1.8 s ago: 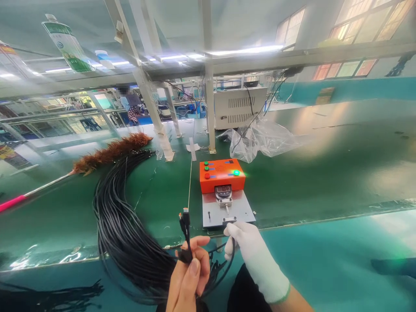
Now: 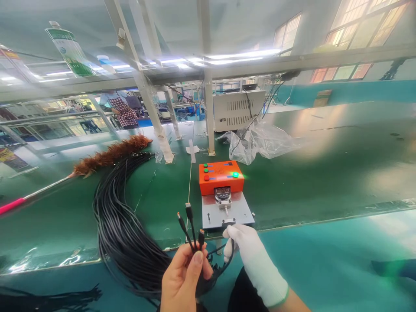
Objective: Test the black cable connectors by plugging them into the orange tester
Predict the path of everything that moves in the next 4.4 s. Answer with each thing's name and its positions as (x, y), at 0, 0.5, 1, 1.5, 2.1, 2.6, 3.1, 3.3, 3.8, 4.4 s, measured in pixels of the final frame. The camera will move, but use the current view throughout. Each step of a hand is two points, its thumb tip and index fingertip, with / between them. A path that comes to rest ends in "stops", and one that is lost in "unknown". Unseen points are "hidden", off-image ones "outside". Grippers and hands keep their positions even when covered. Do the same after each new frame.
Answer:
handful of black cables with connectors: (194, 243) (213, 248) (190, 245) (192, 245) (212, 248) (195, 249) (199, 248) (200, 247) (215, 250) (235, 250)
left hand: (202, 253)/(205, 249) (218, 262)/(217, 262) (199, 254)/(201, 249) (203, 253)/(203, 250) (215, 261)/(216, 255) (203, 260)/(204, 254) (208, 260)/(208, 255) (209, 259)/(209, 254) (219, 263)/(225, 265) (219, 265)/(224, 268)
right hand: (228, 228)/(225, 239) (224, 249)/(217, 245) (229, 228)/(227, 242) (225, 224)/(224, 236) (233, 238)/(231, 242) (230, 229)/(230, 245) (227, 225)/(225, 239) (227, 225)/(225, 238) (238, 241)/(233, 235) (230, 230)/(229, 245)

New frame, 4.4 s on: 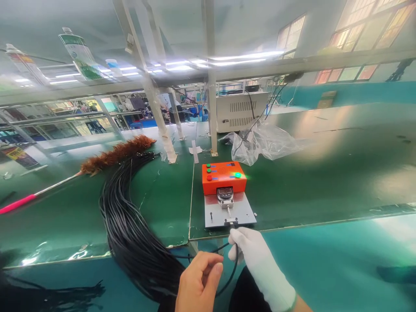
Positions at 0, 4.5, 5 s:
long bundle of black cables: (125, 231) (355, 151) (349, 159)
left hand: (220, 262)/(225, 265) (279, 168)/(277, 170) (282, 175)/(277, 180)

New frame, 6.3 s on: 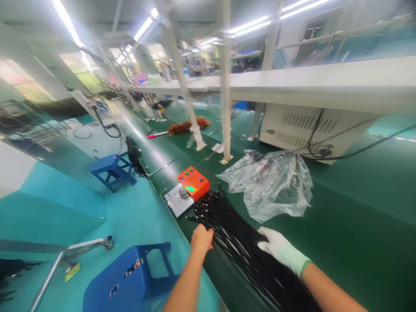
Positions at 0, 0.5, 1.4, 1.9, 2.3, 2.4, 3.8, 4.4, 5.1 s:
long bundle of black cables: (254, 258) (279, 269) (332, 298) outside outside (356, 311) (253, 257) (245, 253) (277, 273)
left hand: (208, 230)/(204, 229) (253, 224)/(252, 220) outside outside outside outside (227, 221)/(227, 214) (228, 236)/(229, 223) (236, 229)/(237, 222)
right hand: (261, 243)/(253, 233) outside unknown

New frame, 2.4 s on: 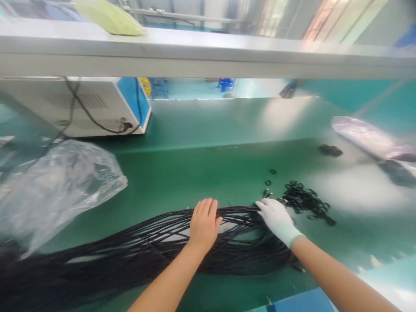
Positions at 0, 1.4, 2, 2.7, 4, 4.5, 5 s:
long bundle of black cables: (146, 251) (68, 307) outside (83, 298) hidden hidden hidden
left hand: (218, 218)/(216, 203) outside/(2, 305) outside outside/(20, 300) unknown
right hand: (263, 210)/(259, 206) (79, 271)/(80, 267) (68, 277)/(71, 272) (76, 268)/(83, 266) unknown

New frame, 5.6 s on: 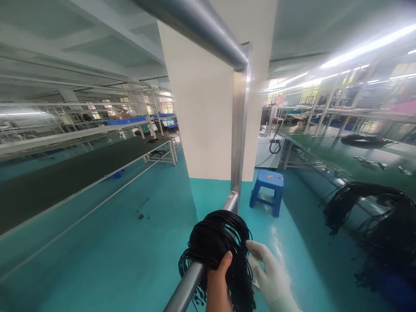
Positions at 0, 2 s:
looped bunch of black cables: (216, 247) (208, 280)
left hand: (230, 250)/(223, 247) (217, 281)/(216, 278)
right hand: (252, 252)/(246, 244) (229, 257)/(229, 253)

